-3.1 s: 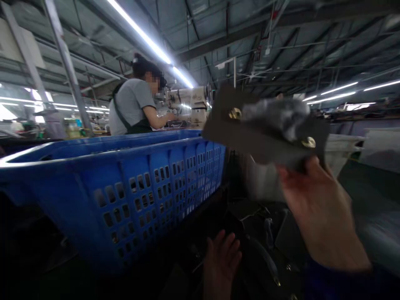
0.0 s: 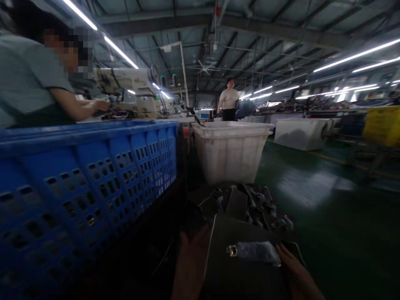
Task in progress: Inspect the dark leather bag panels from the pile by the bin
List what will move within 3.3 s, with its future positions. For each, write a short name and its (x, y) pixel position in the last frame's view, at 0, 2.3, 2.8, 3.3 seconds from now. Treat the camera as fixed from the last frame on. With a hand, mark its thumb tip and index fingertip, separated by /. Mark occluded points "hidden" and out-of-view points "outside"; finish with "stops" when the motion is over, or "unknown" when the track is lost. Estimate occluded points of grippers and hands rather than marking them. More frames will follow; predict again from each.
dark leather panel with wrapped handle: hidden (291, 264) outside outside
left hand: (186, 230)/(206, 229) (191, 236)/(196, 228) (196, 237)/(200, 233) (195, 236)/(199, 234)

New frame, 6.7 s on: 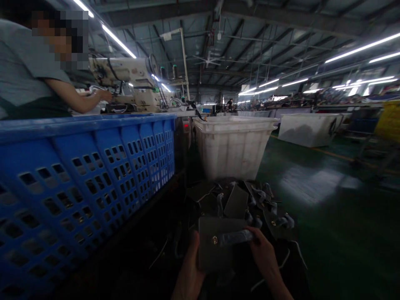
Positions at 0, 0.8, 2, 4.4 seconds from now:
dark leather panel with wrapped handle: (226, 243) (227, 256) (219, 239) hidden
left hand: (195, 230)/(211, 228) (200, 242)/(210, 233) (197, 238)/(190, 228) (131, 243)/(144, 236)
right hand: (249, 237)/(244, 228) (243, 243)/(230, 237) (253, 236)/(247, 220) (180, 276)/(178, 266)

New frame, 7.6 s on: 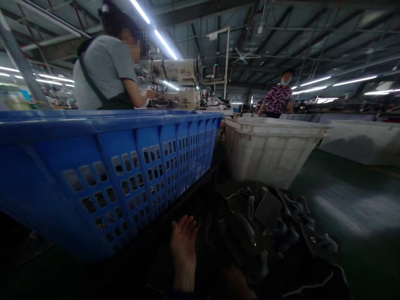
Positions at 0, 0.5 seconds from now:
left hand: (176, 222)/(186, 218) (191, 216)/(199, 216)
right hand: (220, 224)/(218, 218) (247, 254)/(241, 256)

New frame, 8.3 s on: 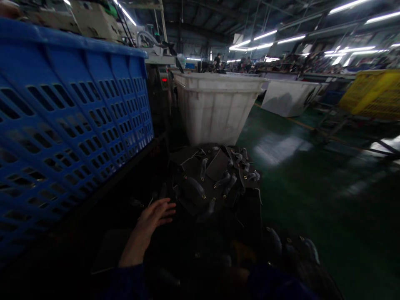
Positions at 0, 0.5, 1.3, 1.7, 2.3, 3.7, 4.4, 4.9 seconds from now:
dark leather panel with wrapped handle: hidden hidden (213, 199) (200, 197) (212, 210) (196, 191) hidden hidden
left hand: (167, 201)/(171, 200) (183, 200)/(184, 199) (194, 196)/(193, 192) (178, 193)/(177, 189) (199, 202)/(200, 208) (172, 192)/(169, 187) (136, 194)/(148, 190) (145, 194)/(154, 192)

